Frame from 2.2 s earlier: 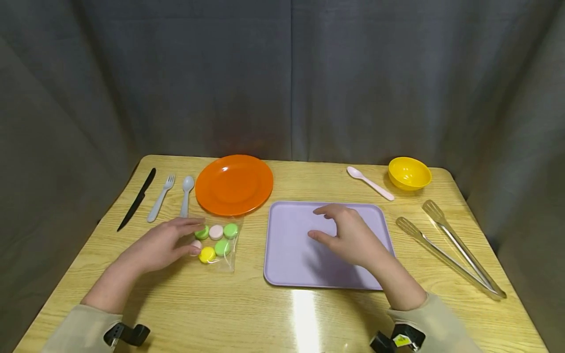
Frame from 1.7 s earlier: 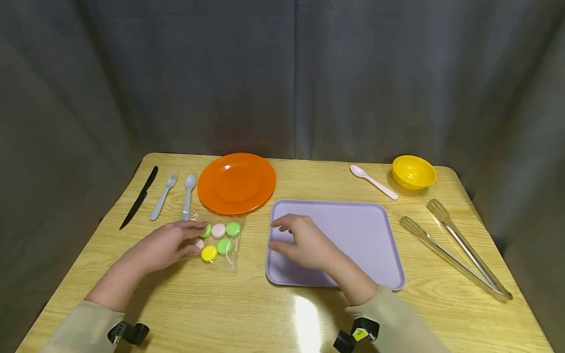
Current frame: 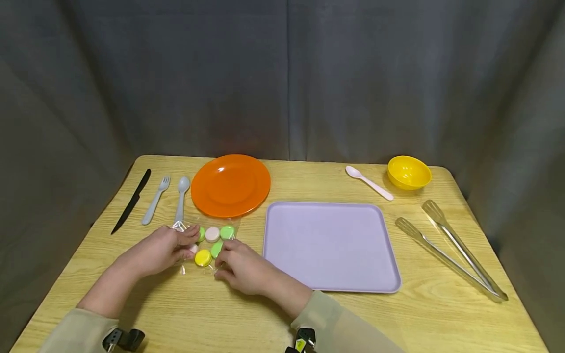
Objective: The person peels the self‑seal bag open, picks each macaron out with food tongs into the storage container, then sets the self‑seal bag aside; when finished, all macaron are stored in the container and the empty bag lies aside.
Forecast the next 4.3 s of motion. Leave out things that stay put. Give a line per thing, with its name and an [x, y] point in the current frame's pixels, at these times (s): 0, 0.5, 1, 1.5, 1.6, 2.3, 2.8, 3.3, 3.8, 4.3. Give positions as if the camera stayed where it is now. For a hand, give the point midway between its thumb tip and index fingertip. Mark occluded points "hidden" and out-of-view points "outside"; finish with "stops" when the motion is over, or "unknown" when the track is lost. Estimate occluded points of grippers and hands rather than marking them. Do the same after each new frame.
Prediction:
right hand: [220, 266] [221, 261] [235, 246] [229, 250] [233, 247] [237, 242] [238, 235] [250, 232] [244, 226] [250, 228]

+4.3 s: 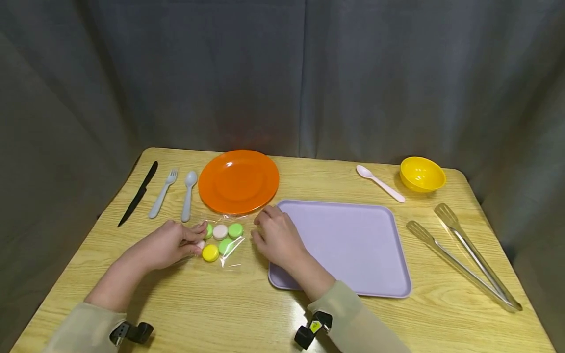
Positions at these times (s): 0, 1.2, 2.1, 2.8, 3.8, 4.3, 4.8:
right hand: [258, 226] [249, 249] [247, 247] [248, 245] [275, 239] [353, 223] [410, 223]

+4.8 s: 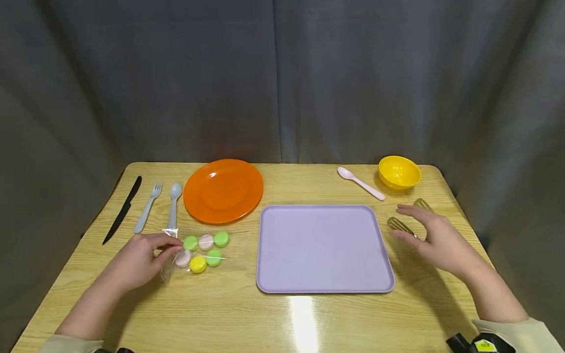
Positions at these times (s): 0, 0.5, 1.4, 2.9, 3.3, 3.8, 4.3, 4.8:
metal food tongs: [424, 226] [436, 241] [433, 236] [278, 251] [247, 250] [245, 240] [246, 240] [267, 239]
green macaron: [222, 239] [222, 239] [222, 239] [222, 239] [222, 239] [222, 239] [221, 239] [242, 232]
right hand: [389, 219] [420, 225] [428, 236] [302, 248] [276, 250] [269, 243] [268, 243] [291, 241]

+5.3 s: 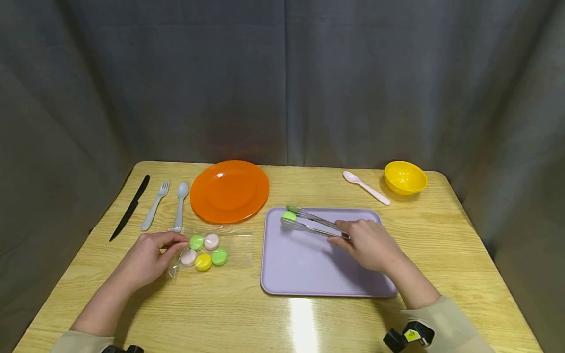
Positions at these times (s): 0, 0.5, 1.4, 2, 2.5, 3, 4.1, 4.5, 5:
metal food tongs: [320, 225] [322, 227] [276, 245] [255, 250] [254, 254] [273, 242] [347, 225] stops
green macaron: [219, 257] [219, 257] [219, 257] [219, 257] [218, 255] [237, 241] [313, 216] [319, 219] [319, 221]
right hand: [332, 237] [331, 237] [289, 250] [270, 255] [271, 257] [290, 250] [356, 237] stops

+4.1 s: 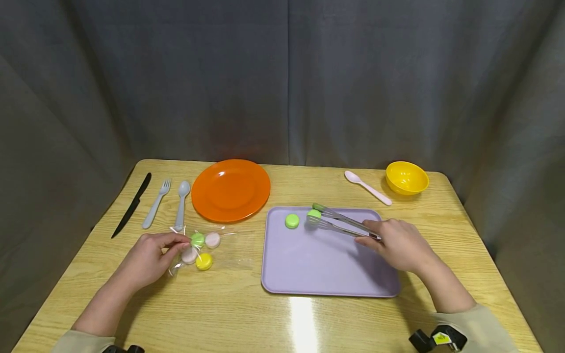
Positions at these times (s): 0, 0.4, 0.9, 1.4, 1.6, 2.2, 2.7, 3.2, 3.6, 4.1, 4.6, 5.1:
metal food tongs: [348, 225] [352, 226] [352, 226] [321, 230] [303, 238] [258, 245] [246, 239] [247, 240] [261, 240] [300, 236] [350, 225] [378, 228]
pale pink macaron: [212, 239] [212, 239] [212, 239] [212, 239] [212, 239] [212, 239] [212, 239] [213, 239] [226, 237] [264, 228] [312, 213] [344, 214]
right hand: [357, 236] [360, 236] [359, 238] [333, 240] [318, 247] [275, 249] [263, 244] [263, 247] [276, 245] [315, 246] [359, 240] [383, 240]

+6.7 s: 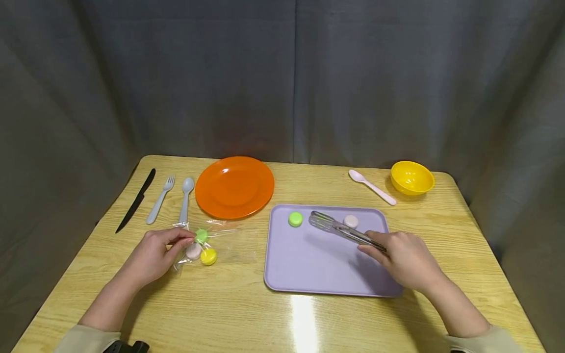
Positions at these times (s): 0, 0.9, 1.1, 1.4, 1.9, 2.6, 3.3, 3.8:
metal food tongs: [350, 233] [268, 241] [259, 239] [247, 244] [242, 250] [241, 255] [258, 245] [291, 236]
yellow macaron: [208, 256] [208, 256] [208, 256] [208, 256] [208, 256] [204, 258] [223, 246] [252, 233]
right hand: [360, 246] [283, 247] [274, 246] [267, 249] [257, 252] [261, 256] [278, 250] [308, 244]

